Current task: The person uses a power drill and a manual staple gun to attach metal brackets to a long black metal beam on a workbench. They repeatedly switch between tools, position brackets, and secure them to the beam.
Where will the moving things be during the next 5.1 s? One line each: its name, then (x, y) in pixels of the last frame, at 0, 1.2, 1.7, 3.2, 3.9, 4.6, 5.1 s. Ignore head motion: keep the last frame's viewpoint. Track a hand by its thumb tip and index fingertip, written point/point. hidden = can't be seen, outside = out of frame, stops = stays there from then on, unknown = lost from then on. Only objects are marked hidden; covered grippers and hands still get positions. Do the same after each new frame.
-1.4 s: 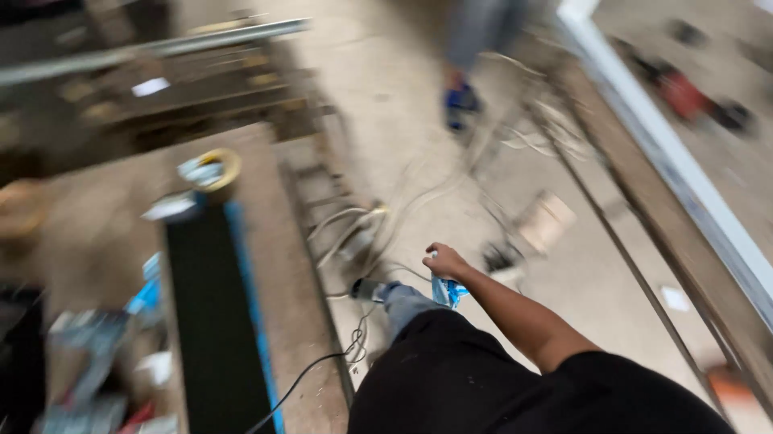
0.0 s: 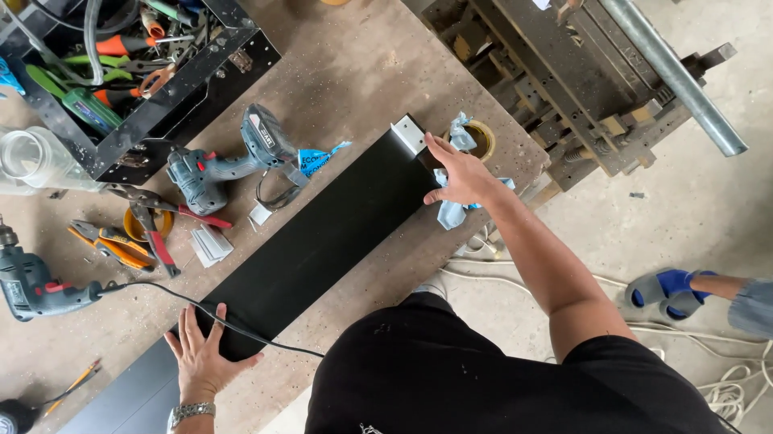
long black metal beam: (248, 301) (242, 336) (245, 335) (247, 326) (249, 325) (248, 322) (204, 378)
crumpled blue plastic film: (454, 210) (455, 236) (454, 238) (430, 242) (427, 244) (430, 242) (377, 313)
left hand: (261, 353)/(223, 301) (252, 396)/(206, 343) (250, 398)/(206, 345) (269, 385)/(214, 335) (272, 379)/(216, 331) (270, 379)/(215, 337) (268, 385)/(219, 333)
right hand: (422, 201)/(426, 134) (419, 241)/(408, 178) (419, 244)/(408, 179) (407, 218)/(409, 206) (406, 215)/(409, 210) (405, 212)/(409, 204) (344, 305)/(347, 294)

